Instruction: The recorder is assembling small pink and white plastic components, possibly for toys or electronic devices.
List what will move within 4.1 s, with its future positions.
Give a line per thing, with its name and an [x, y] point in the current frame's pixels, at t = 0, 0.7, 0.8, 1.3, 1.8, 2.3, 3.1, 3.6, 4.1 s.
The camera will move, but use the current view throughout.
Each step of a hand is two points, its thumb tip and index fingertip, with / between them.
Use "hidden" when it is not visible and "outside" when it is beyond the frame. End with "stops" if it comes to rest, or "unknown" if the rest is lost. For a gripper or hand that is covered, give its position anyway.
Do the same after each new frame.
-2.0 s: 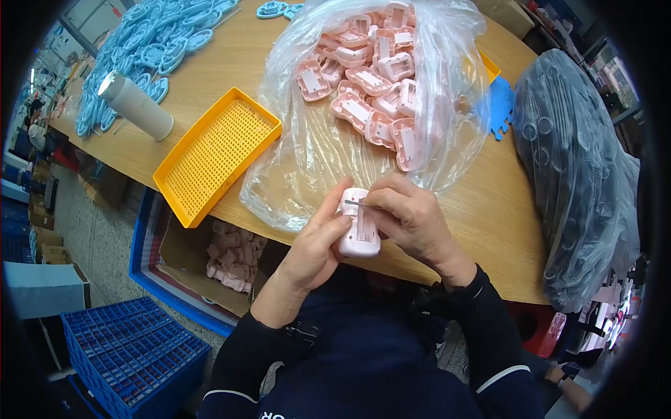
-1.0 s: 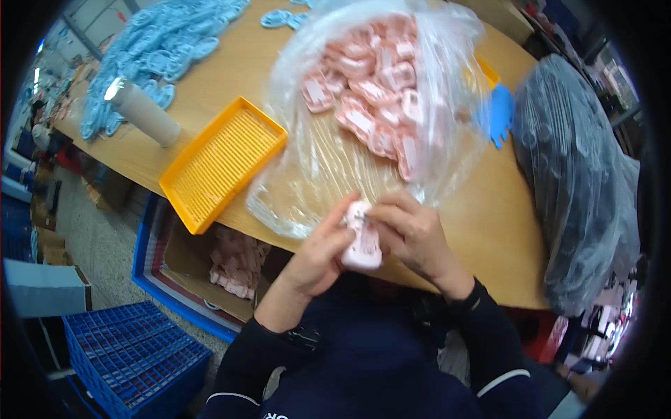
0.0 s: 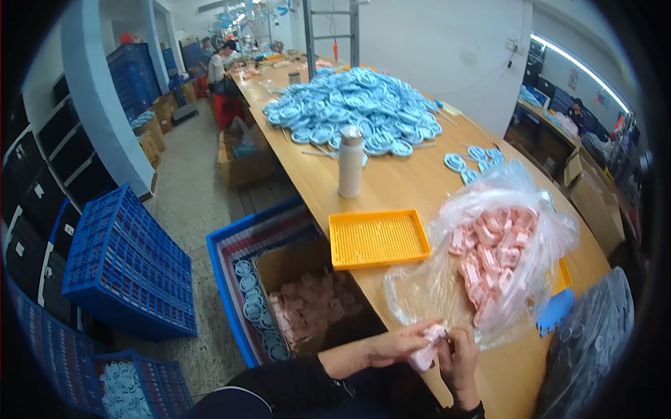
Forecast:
pink plastic casing: [427, 349] [450, 339] [449, 339] [412, 350] hidden hidden hidden hidden hidden
pink plastic casing: [482, 301] [482, 301] [482, 301] [481, 300] [480, 298] [479, 297] [439, 318] [442, 325] [460, 323]
empty yellow perforated tray: [379, 239] [379, 239] [379, 239] [379, 239] [379, 239] [397, 216] [386, 221] stops
left hand: [428, 342]/[440, 323] [446, 335]/[456, 320] [446, 333]/[457, 323] [413, 343]/[423, 340] [346, 282]/[349, 264] [379, 241]/[383, 228] [443, 300]/[449, 301] [444, 310]/[447, 304] [455, 311]/[452, 306]
right hand: [443, 341]/[447, 338] [463, 336]/[471, 322] [463, 336]/[470, 321] [425, 342]/[429, 330] [455, 326]/[459, 314] [473, 304]/[488, 282] [445, 322]/[473, 294] [456, 330]/[460, 315] [472, 326]/[478, 311]

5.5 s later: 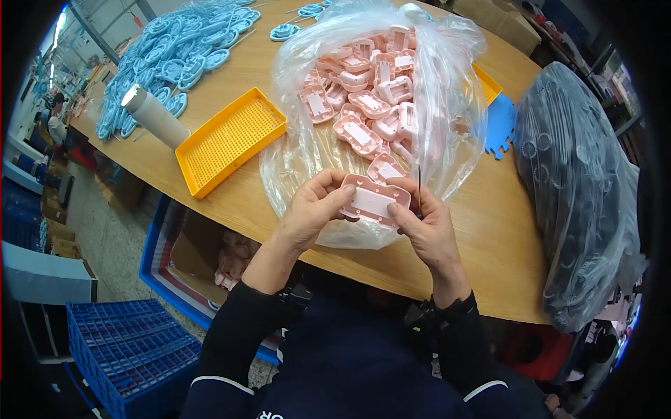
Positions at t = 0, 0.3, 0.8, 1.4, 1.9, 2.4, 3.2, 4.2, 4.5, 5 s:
pink plastic casing: [373, 202] [372, 201] [371, 204] [368, 205] [372, 204] [379, 201] [378, 200] [349, 203] [352, 209] [348, 213]
thin metal tool: [419, 180] [417, 180] [417, 188] [411, 189] [415, 187] [422, 185] [421, 186] [371, 196] [369, 203] [379, 209]
left hand: [350, 186]/[356, 182] [349, 187]/[356, 181] [348, 195]/[359, 184] [347, 193]/[357, 184] [351, 190]/[359, 183] [351, 187]/[364, 178] [356, 193]/[364, 179] [334, 191]/[359, 187] [347, 203]/[346, 172] [342, 204]/[343, 172]
right hand: [392, 204]/[388, 184] [390, 205]/[386, 184] [390, 208]/[387, 187] [386, 210]/[382, 190] [388, 208]/[385, 187] [397, 203]/[393, 184] [397, 204]/[393, 184] [382, 213]/[381, 188] [380, 216]/[370, 185] [395, 215]/[376, 192]

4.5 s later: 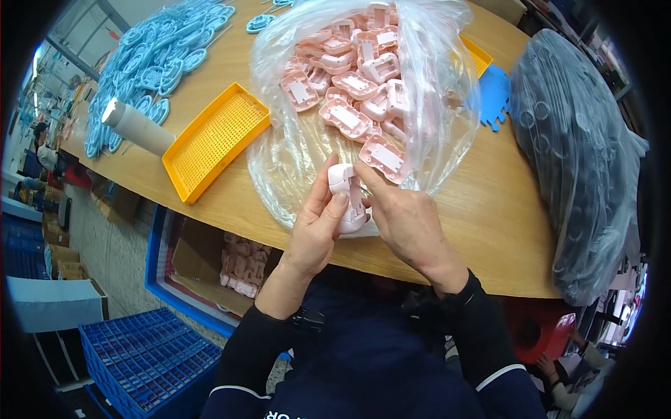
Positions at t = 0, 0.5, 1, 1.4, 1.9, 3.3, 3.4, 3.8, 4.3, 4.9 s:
pink plastic casing: [347, 198] [343, 203] [343, 196] [352, 205] [368, 217] hidden hidden [376, 238] [309, 200] [367, 225]
thin metal tool: [364, 190] [375, 195] [376, 206] [386, 184] [389, 180] hidden hidden [392, 197] [354, 180] [378, 192]
left hand: [341, 193]/[336, 159] [335, 194]/[333, 160] [352, 201]/[355, 195] [359, 205]/[361, 203] [362, 213]/[349, 166] [374, 211]/[383, 195] [374, 216]/[384, 202] [370, 235]/[381, 217] [295, 200]/[309, 178] [355, 215]/[368, 207]
right hand: [378, 203]/[364, 171] [393, 200]/[370, 178] [395, 214]/[367, 198] [377, 208]/[371, 204] [393, 195]/[391, 190] [390, 206]/[397, 189] [393, 201]/[391, 196] [392, 228]/[395, 211] [366, 189]/[368, 182] [387, 219]/[382, 208]

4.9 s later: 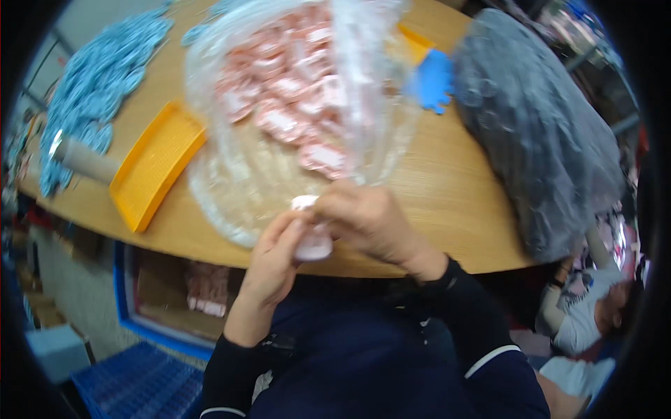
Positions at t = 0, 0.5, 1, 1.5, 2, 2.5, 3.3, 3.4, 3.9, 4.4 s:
pink plastic casing: [310, 229] [327, 226] [346, 230] [332, 234] [338, 235] [349, 236] [329, 231] [324, 235] [309, 244] [228, 307]
thin metal tool: [317, 194] [344, 203] [382, 183] [339, 203] [346, 218] [356, 210] [323, 205] [318, 204] [316, 218] [341, 220]
left hand: [296, 222]/[309, 211] [323, 228]/[324, 228] [340, 232]/[330, 187] [325, 235]/[318, 195] [330, 236]/[320, 196] [347, 244]/[339, 194] [335, 237]/[326, 202] [328, 234]/[325, 208] [314, 247]/[317, 225] [226, 302]/[235, 300]
right hand: [328, 220]/[321, 210] [348, 226]/[347, 215] [372, 218]/[367, 215] [350, 215]/[356, 207] [356, 216]/[357, 212] [364, 219]/[368, 204] [339, 221]/[345, 195] [334, 225]/[338, 197] [324, 237]/[334, 217] [351, 245]/[344, 226]

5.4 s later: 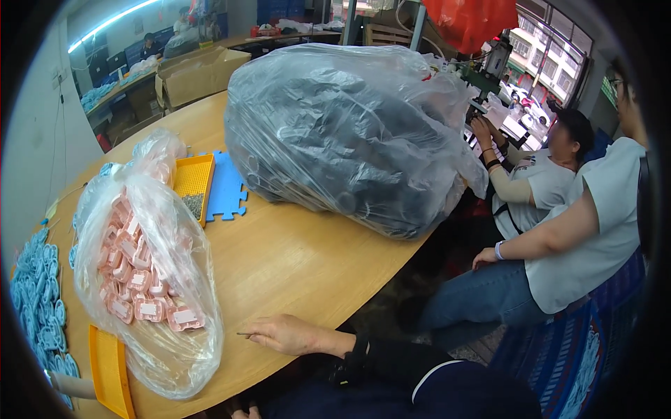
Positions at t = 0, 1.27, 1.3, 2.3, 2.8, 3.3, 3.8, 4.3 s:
thin metal tool: [246, 334] [289, 320] [290, 320] hidden hidden hidden hidden hidden
large plastic bag of black parts: [348, 138] [348, 138] [348, 138] [335, 156] [356, 134] [283, 118] [352, 148] [339, 136]
left hand: [251, 404]/[240, 397] [290, 388]/[280, 373] [290, 387]/[281, 372] [313, 383]/[311, 364] [354, 162]/[341, 90] [408, 81]/[400, 70] [415, 95]/[419, 102] [414, 152]/[411, 153]
right hand: [255, 339]/[244, 332] [295, 327]/[288, 323] [296, 327]/[289, 323] [445, 100]/[456, 100] [404, 122]/[399, 107] [438, 13]/[442, 16] [401, 155]/[398, 156] [416, 157]/[417, 119]

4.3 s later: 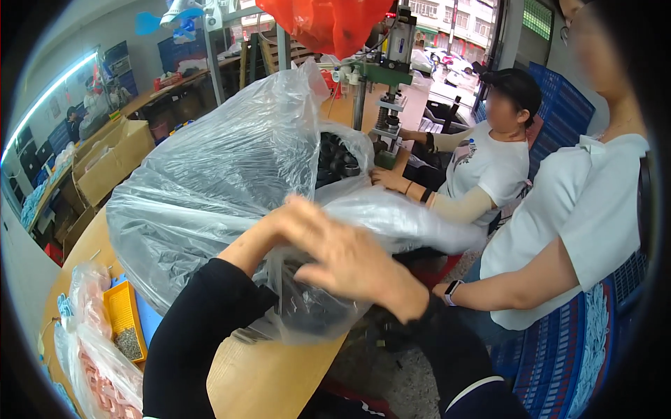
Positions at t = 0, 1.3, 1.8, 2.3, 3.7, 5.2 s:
large plastic bag of black parts: [246, 209] [260, 224] [270, 218] [254, 227] [264, 228] [270, 229]
left hand: [319, 227]/[319, 223] [299, 218]/[297, 215] [283, 236]/[300, 228] [284, 241]/[282, 237] [264, 253]/[261, 245] [332, 325]/[340, 311]
right hand: [306, 267]/[290, 220] [349, 233]/[355, 235] [294, 212]/[299, 213] [276, 236]/[280, 234] [276, 243]/[278, 235] [381, 266]/[385, 258]

